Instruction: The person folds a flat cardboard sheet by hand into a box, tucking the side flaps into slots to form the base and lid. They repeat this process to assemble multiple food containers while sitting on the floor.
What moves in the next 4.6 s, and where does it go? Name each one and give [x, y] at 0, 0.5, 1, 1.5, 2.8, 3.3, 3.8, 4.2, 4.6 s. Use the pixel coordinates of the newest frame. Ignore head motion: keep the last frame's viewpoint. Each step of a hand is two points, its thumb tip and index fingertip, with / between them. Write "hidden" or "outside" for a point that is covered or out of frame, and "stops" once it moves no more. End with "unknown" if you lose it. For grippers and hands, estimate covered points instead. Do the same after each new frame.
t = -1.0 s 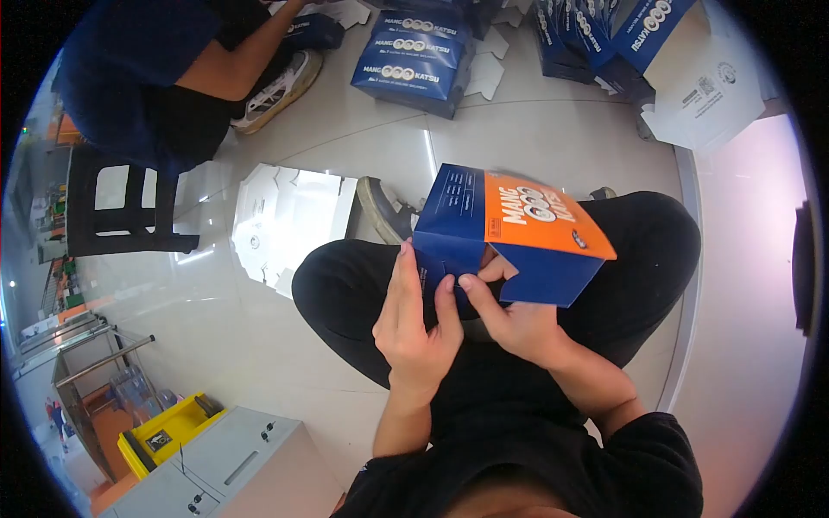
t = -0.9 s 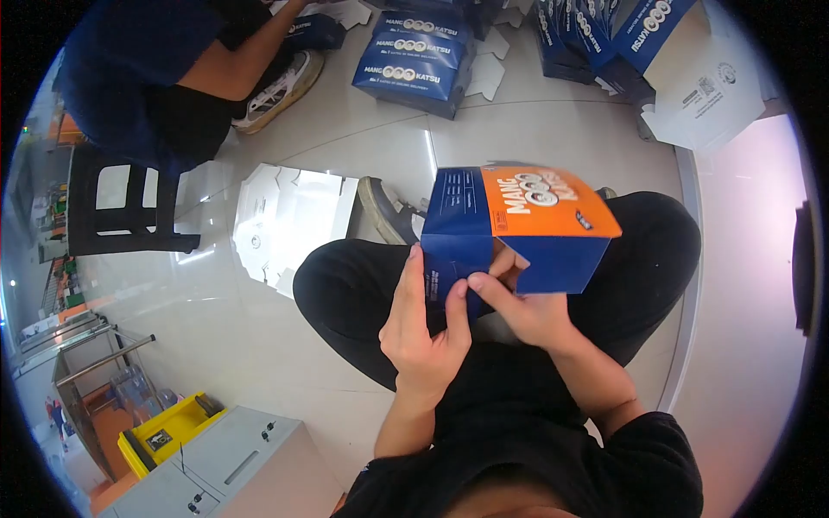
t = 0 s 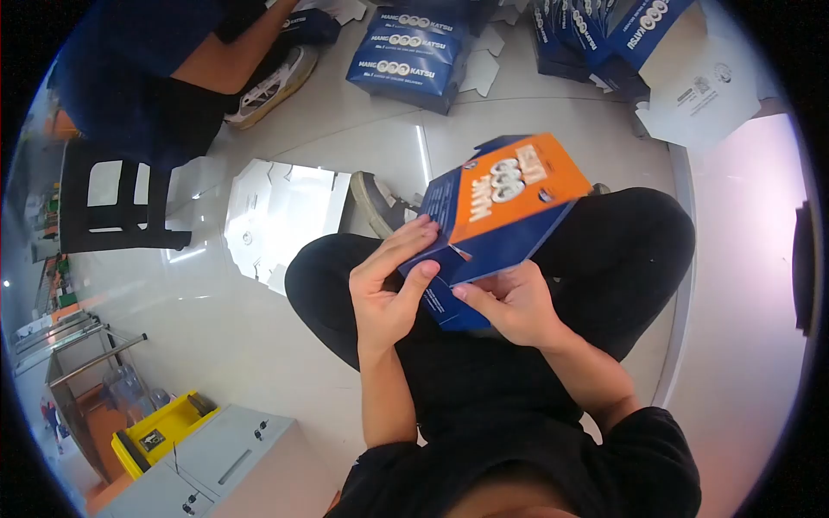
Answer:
blue and orange cardboard food box: [495, 227] [496, 233] [446, 227] outside outside stops
flat white and blue cardboard box sheet: [284, 220] [284, 220] [284, 220] [284, 220] [261, 226] [184, 267] [320, 236] [331, 231] [331, 228]
left hand: [434, 257]/[430, 230] [434, 258]/[437, 232] [396, 262]/[390, 224] [312, 269]/[303, 258] [273, 275]/[276, 279] [210, 333]/[206, 331] [299, 347]/[254, 346] [328, 340]/[299, 304] [332, 339]/[302, 301]
right hand: [457, 291]/[452, 252] [490, 295]/[487, 255] [481, 279]/[470, 254] unknown

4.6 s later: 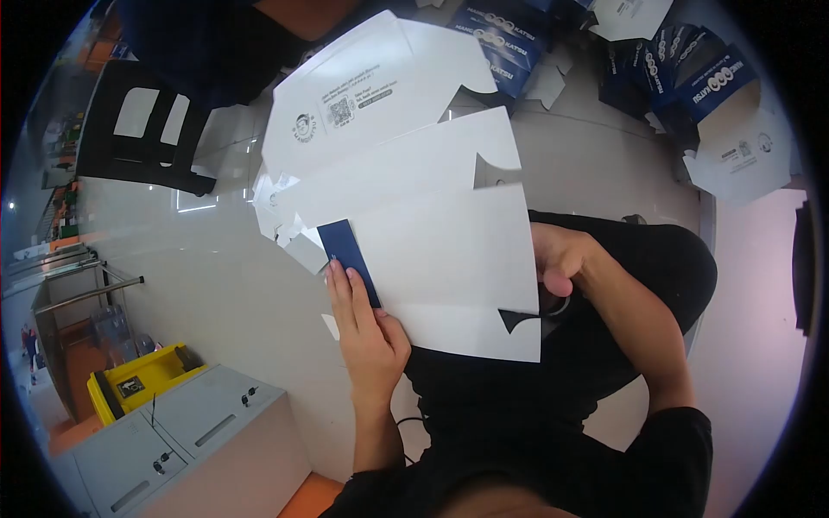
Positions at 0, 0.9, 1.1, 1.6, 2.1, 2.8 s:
flat white and blue cardboard box sheet: [399, 197] [405, 193] [407, 196] [416, 185] [423, 191] [333, 213]
left hand: [372, 312]/[352, 265] [391, 311]/[380, 266] [391, 312]/[380, 267] [395, 312]/[374, 269] [454, 267]/[432, 227] [347, 215]/[325, 196]
right hand: [536, 293]/[466, 250] [506, 321]/[443, 263] [492, 323]/[443, 263] [465, 246]/[503, 286] [476, 294]/[483, 298] [490, 288]/[475, 204]

